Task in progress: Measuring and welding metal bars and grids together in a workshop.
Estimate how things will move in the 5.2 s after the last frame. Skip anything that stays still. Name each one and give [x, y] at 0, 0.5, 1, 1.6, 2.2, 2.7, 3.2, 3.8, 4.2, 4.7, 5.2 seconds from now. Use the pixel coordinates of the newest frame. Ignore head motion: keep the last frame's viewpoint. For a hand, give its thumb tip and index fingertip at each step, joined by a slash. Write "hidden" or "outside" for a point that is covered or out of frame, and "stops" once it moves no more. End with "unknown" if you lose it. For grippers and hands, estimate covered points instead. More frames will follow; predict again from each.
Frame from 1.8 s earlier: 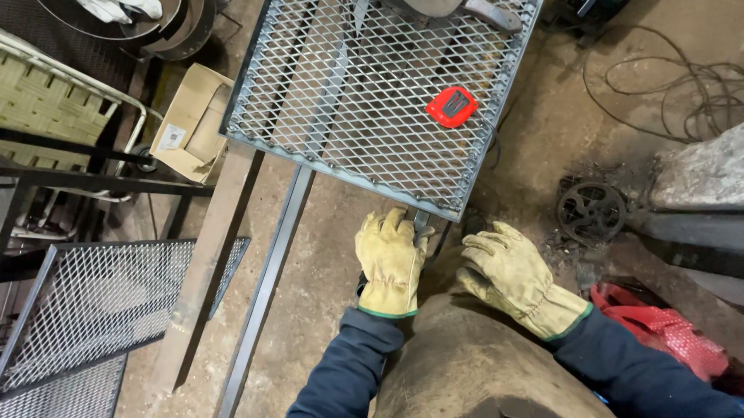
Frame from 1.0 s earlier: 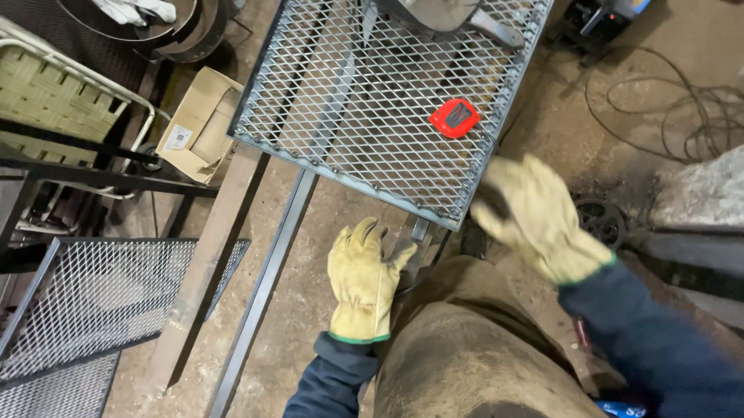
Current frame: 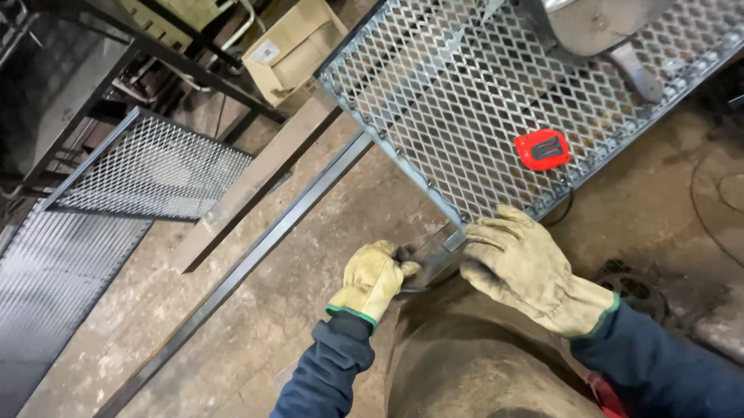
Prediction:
red tape measure: [542, 150] [542, 150] [542, 150] [542, 150] [540, 171] [520, 235] [512, 348] [419, 239] [421, 203] [425, 187] [429, 187]
small flat metal piece: [455, 240] [455, 240] [455, 240] [455, 240] [455, 240] [455, 240] [455, 240] [455, 240] [455, 240] [455, 240] [483, 256]
small flat metal piece: [401, 254] [384, 221] [331, 129] [332, 126] [332, 116] stops
left hand: [417, 266]/[404, 262] [366, 212]/[379, 217] [334, 134]/[314, 148] [340, 143]/[326, 134] [330, 168]/[291, 141] [423, 271]/[435, 245] [471, 353]/[496, 320] [379, 240]/[383, 231] [399, 210]/[412, 196] [425, 188]/[397, 179] [423, 188]/[401, 179]
right hand: [466, 275]/[468, 250] [443, 272]/[446, 244] [481, 297]/[467, 266] [484, 292]/[469, 263] [540, 214]/[573, 164] [481, 286]/[492, 207] [495, 352]/[486, 336] [525, 311]/[518, 309] [494, 291]/[500, 285] [465, 306]/[477, 278] [477, 279]/[477, 245]

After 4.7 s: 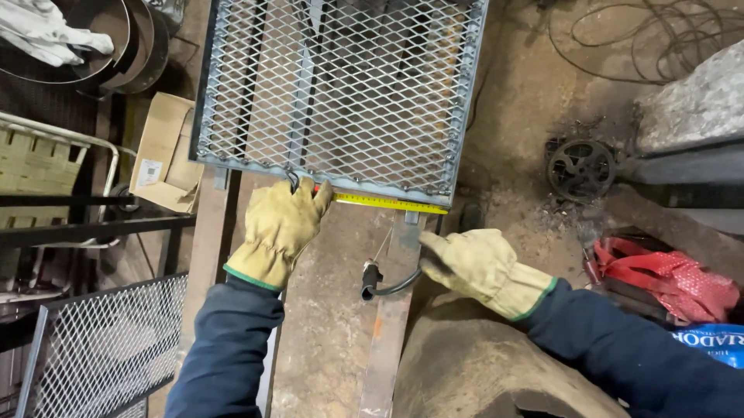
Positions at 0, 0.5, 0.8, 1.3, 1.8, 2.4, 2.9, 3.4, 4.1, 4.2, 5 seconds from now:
red tape measure: [315, 190] [318, 189] [317, 188] [318, 188] [317, 187] [316, 184] [317, 184] [322, 185] [271, 213] [274, 214] [320, 193]
left hand: [331, 187]/[308, 191] [330, 187]/[311, 190] [312, 203]/[331, 179] [311, 204]/[331, 179] [316, 199]/[329, 182] [315, 199]/[328, 178] [322, 194]/[324, 178] [321, 197]/[336, 176] [264, 218]/[268, 196] [264, 220]/[272, 196] [335, 192]/[311, 184]
right hand: [425, 267]/[424, 236] [425, 238]/[409, 207] [423, 244]/[411, 212] [425, 239]/[412, 212] [420, 239]/[412, 215] [427, 250]/[419, 228] [424, 253]/[418, 226] [428, 259]/[416, 231] [427, 264]/[416, 222] stops

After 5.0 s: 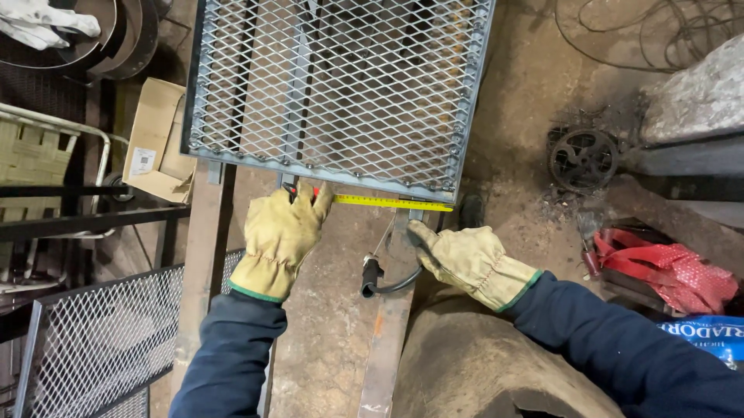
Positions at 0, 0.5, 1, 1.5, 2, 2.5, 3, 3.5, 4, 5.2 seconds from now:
red tape measure: [315, 192] [313, 186] [312, 187] [300, 184] [289, 206] [223, 372] outside [276, 397] [323, 366] [404, 241]
left hand: [330, 190]/[306, 184] [329, 186]/[305, 183] [322, 196]/[318, 180] [301, 194]/[313, 171] [279, 210]/[282, 189] [233, 367]/[204, 354] outside outside/[264, 370] [274, 380]/[257, 336] [280, 213]/[291, 211]
right hand: [427, 259]/[415, 220] [426, 258]/[415, 217] [425, 257]/[413, 217] [430, 259]/[416, 219] [470, 267]/[460, 238] [506, 251]/[501, 225] [473, 285]/[461, 261] [272, 399]/[277, 388] [324, 337]/[330, 329] [388, 256]/[389, 238]

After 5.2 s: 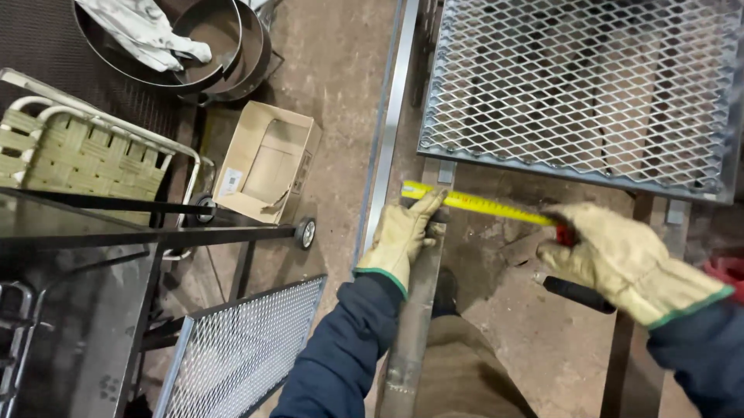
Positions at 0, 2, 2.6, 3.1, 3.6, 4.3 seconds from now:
red tape measure: [566, 233] [617, 207] [613, 217] [622, 227] [629, 234] [623, 229]
small flat metal piece: [446, 173] [455, 186] [457, 190] stops
left hand: [439, 197]/[442, 200] [469, 193]/[444, 191] [470, 198]/[447, 193] stops
right hand: [549, 246]/[543, 232] [641, 201]/[608, 197] [619, 222]/[601, 201] unknown

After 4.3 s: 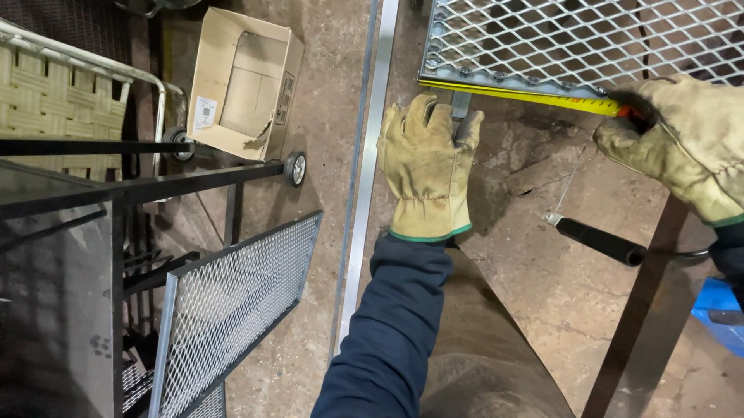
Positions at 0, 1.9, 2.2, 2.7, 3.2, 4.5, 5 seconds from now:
red tape measure: [629, 114] hidden [638, 110] [613, 106] [613, 105] stops
left hand: [481, 111]/[448, 111] [476, 137]/[445, 122] [478, 135]/[449, 113] [484, 135]/[453, 115] [485, 134]/[456, 112] [491, 141]/[466, 111] [493, 143]/[465, 110]

